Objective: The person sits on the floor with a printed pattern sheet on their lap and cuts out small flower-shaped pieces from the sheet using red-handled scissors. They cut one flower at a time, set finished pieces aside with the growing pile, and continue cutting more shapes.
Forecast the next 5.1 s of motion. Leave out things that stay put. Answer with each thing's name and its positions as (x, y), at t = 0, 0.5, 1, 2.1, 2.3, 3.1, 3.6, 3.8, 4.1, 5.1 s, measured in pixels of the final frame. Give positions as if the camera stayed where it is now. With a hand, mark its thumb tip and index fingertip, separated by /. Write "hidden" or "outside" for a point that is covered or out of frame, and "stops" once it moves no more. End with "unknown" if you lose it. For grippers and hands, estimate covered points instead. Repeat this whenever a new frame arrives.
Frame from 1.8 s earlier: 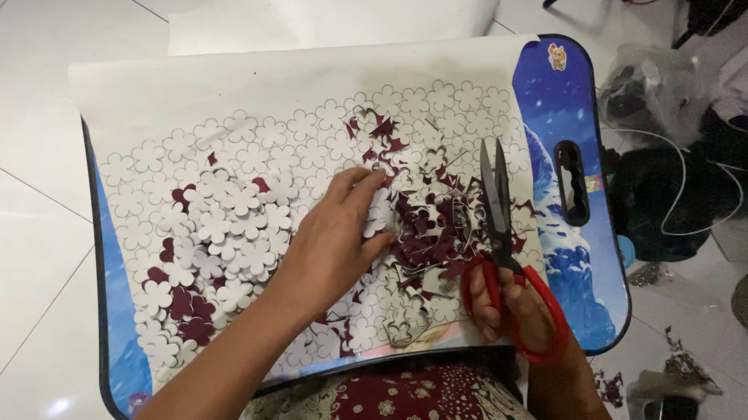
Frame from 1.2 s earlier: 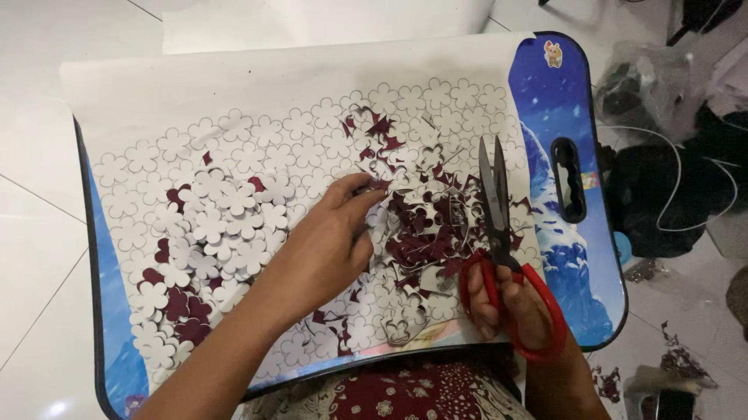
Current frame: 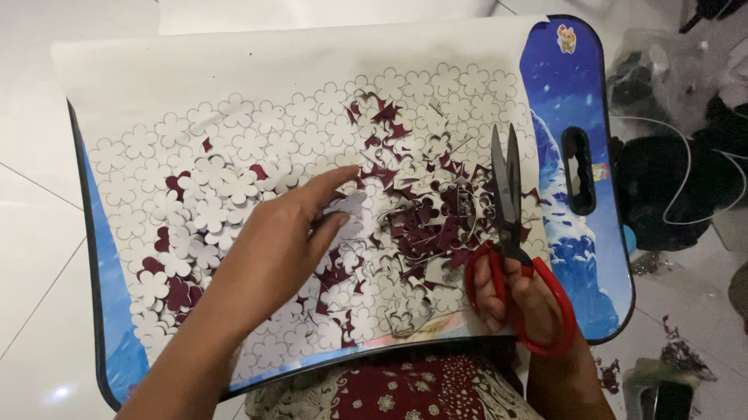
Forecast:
red-handled scissors: (511, 243) (526, 239) (534, 235) (530, 231) (528, 230) (517, 235) (504, 231) (501, 231) (494, 228) (471, 243)
heap of maroon and white scraps: (436, 217) (436, 217) (457, 206) (465, 196) (462, 193) (452, 197) (441, 207) (424, 204) (440, 196) (453, 190)
left hand: (347, 218)/(352, 168) (297, 276)/(267, 223) (437, 304)/(425, 240) (432, 277)/(419, 228) (327, 337)/(340, 288) (429, 229)/(428, 201) (430, 210)/(440, 165) (402, 209)/(388, 156) (425, 217)/(443, 183) (419, 216)/(424, 204)
right hand: (531, 276)/(481, 277) (541, 263)/(496, 276) (554, 268)/(505, 272) (541, 268)/(500, 269) (544, 264)/(498, 266) (534, 265)/(484, 266) (520, 259)/(472, 267) (518, 262)/(469, 266) (509, 263)/(463, 266) (487, 295)/(437, 253)

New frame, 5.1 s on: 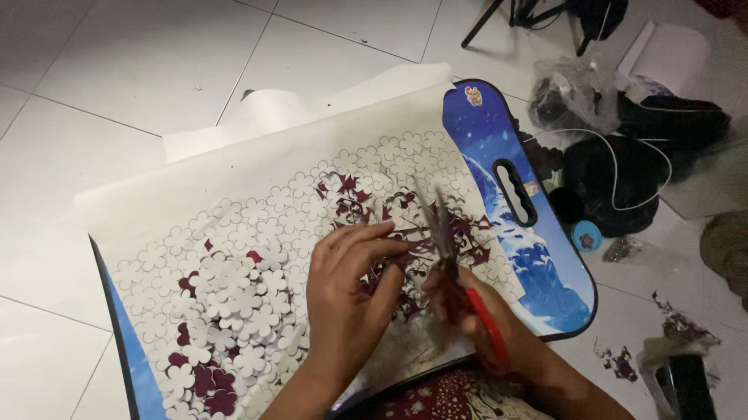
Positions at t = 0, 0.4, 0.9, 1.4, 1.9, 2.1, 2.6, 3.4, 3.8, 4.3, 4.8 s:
red-handled scissors: (450, 271) (505, 229) (438, 270) (425, 279) (429, 283) (431, 285) (433, 286) (439, 296) (438, 297) (439, 292) (436, 283)
small white flower-printed piece: (400, 247) (416, 260) (360, 231) (391, 258) (393, 258) (392, 256) (393, 258) (396, 268) (394, 267) (404, 266) (415, 267)
left hand: (397, 259)/(398, 249) (408, 273)/(411, 258) (357, 241)/(348, 223) (385, 266)/(376, 249) (387, 265)/(378, 246) (385, 265)/(378, 244) (389, 259)/(371, 229) (392, 268)/(366, 245) (388, 269)/(364, 245) (407, 277)/(389, 253) (418, 274)/(409, 284)
right hand: (473, 313)/(426, 287) (446, 272)/(455, 249) (457, 326)/(415, 273) (453, 319)/(405, 299) (460, 328)/(428, 315) (470, 331)/(428, 320) (465, 331)/(432, 318) (476, 346)/(443, 323) (479, 350)/(439, 322) (476, 341)/(424, 313) (467, 336)/(412, 301)

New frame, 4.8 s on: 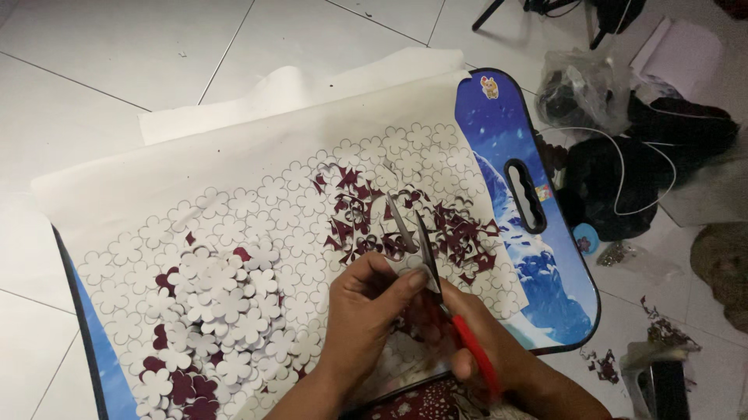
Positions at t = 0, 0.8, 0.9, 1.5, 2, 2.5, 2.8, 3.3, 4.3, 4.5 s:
red-handled scissors: (434, 286) (445, 296) (447, 298) (445, 299) (442, 302) (445, 297) (451, 297) (453, 301) stops
left hand: (416, 275)/(406, 285) (421, 283)/(423, 272) (419, 288)/(423, 275) (404, 282)/(400, 264) (391, 275)/(389, 263) (417, 285)/(403, 261) (422, 287)/(407, 260) (413, 285)/(396, 253) (412, 280)/(394, 241) (406, 278)/(389, 234)
right hand: (468, 349)/(406, 300) (484, 358)/(418, 274) (488, 358)/(417, 273) (486, 357)/(435, 326) (494, 365)/(453, 339) (486, 353)/(422, 309) (496, 367)/(426, 295) (497, 364)/(437, 314) (497, 372)/(440, 315) (498, 367)/(442, 320)

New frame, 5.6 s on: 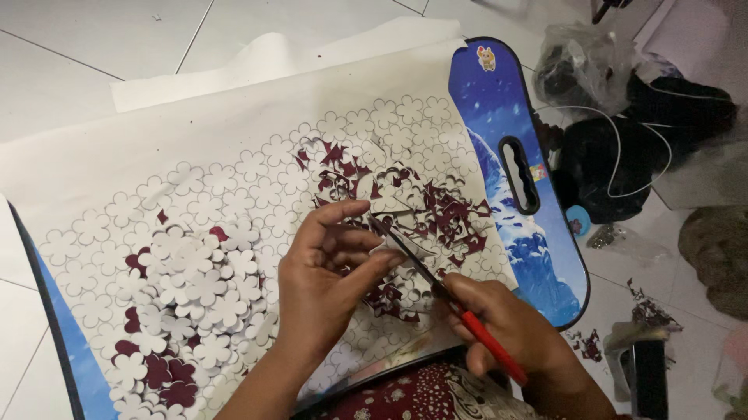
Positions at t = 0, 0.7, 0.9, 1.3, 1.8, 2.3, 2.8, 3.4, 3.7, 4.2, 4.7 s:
red-handled scissors: (439, 288) (432, 277) (436, 280) (435, 278) (437, 279) (445, 285) (442, 285) (438, 283) (440, 251) (432, 239) (410, 264)
small white flower-printed piece: (389, 251) (402, 254) (406, 257) (408, 257) (411, 262) (414, 269) (401, 262) (393, 255) (367, 233) (353, 209) (363, 232)
left hand: (385, 254)/(364, 207) (410, 264)/(397, 242) (409, 270)/(395, 246) (414, 272)/(403, 249) (412, 270)/(407, 248) (416, 280)/(408, 254) (399, 271)/(388, 247) (390, 259)/(381, 242) (360, 226)/(358, 207) (356, 217)/(347, 194) (366, 242)/(358, 215)
right hand: (479, 357)/(447, 317) (476, 335)/(405, 275) (490, 346)/(405, 265) (474, 342)/(407, 285) (482, 348)/(415, 286) (494, 353)/(419, 285) (492, 358)/(447, 317) (461, 351)/(452, 316) (452, 310)/(435, 282) (449, 298)/(416, 254) (453, 331)/(395, 270)

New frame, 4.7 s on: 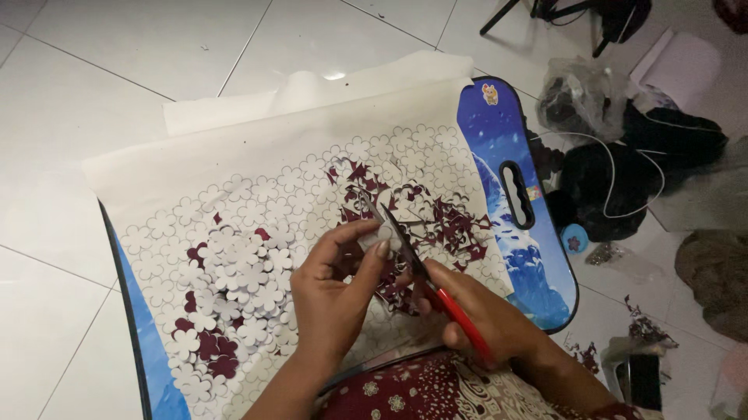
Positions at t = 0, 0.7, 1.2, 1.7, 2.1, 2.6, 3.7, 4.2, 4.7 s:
small white flower-printed piece: (379, 239) (383, 242) (383, 236) (396, 248) (393, 252) (389, 250) (407, 242) (405, 239) (413, 253)
left hand: (381, 248)/(375, 224) (385, 252)/(379, 223) (383, 247)/(342, 194) (398, 260)/(369, 207) (395, 263)/(354, 198) (382, 261)/(349, 194) (412, 254)/(402, 234) (409, 252)/(401, 233) (412, 259)/(409, 240)
right hand: (455, 325)/(405, 275) (455, 323)/(413, 288) (457, 324)/(426, 299) (460, 330)/(420, 282) (466, 338)/(427, 282) (467, 339)/(442, 303) (458, 318)/(407, 247) (448, 314)/(399, 259) (466, 315)/(413, 249)

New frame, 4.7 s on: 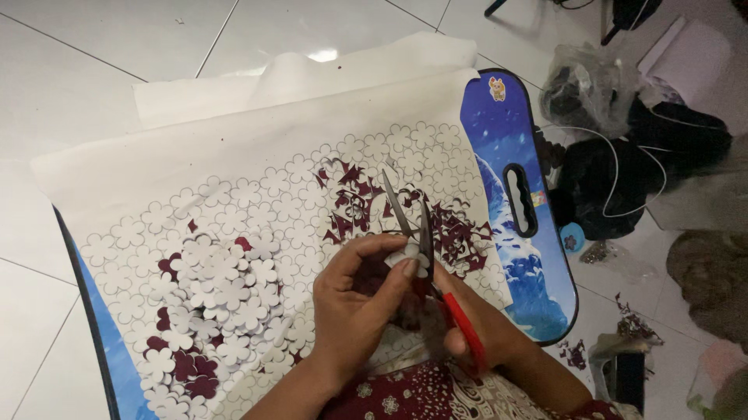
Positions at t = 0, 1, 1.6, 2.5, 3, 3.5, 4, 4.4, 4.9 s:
red-handled scissors: (428, 271) (420, 277) (417, 280) (422, 276) (423, 278) (421, 277) (419, 280) (415, 286) (415, 286)
small white flower-printed piece: (408, 259) (384, 253) (375, 248) (392, 260) (389, 253) (389, 253) (384, 255) (375, 254) (375, 253)
left hand: (406, 266)/(404, 244) (383, 257)/(370, 223) (367, 247)/(349, 215) (391, 272)/(374, 229) (389, 268)/(364, 216) (388, 263)/(364, 218) (382, 264)/(347, 207) (366, 262)/(324, 204) (367, 257)/(337, 209)
right hand: (463, 333)/(407, 249) (461, 331)/(411, 299) (462, 338)/(434, 316) (459, 337)/(410, 267) (461, 344)/(426, 304) (448, 337)/(403, 281) (457, 345)/(428, 308) (460, 347)/(430, 319) (457, 349)/(438, 323)

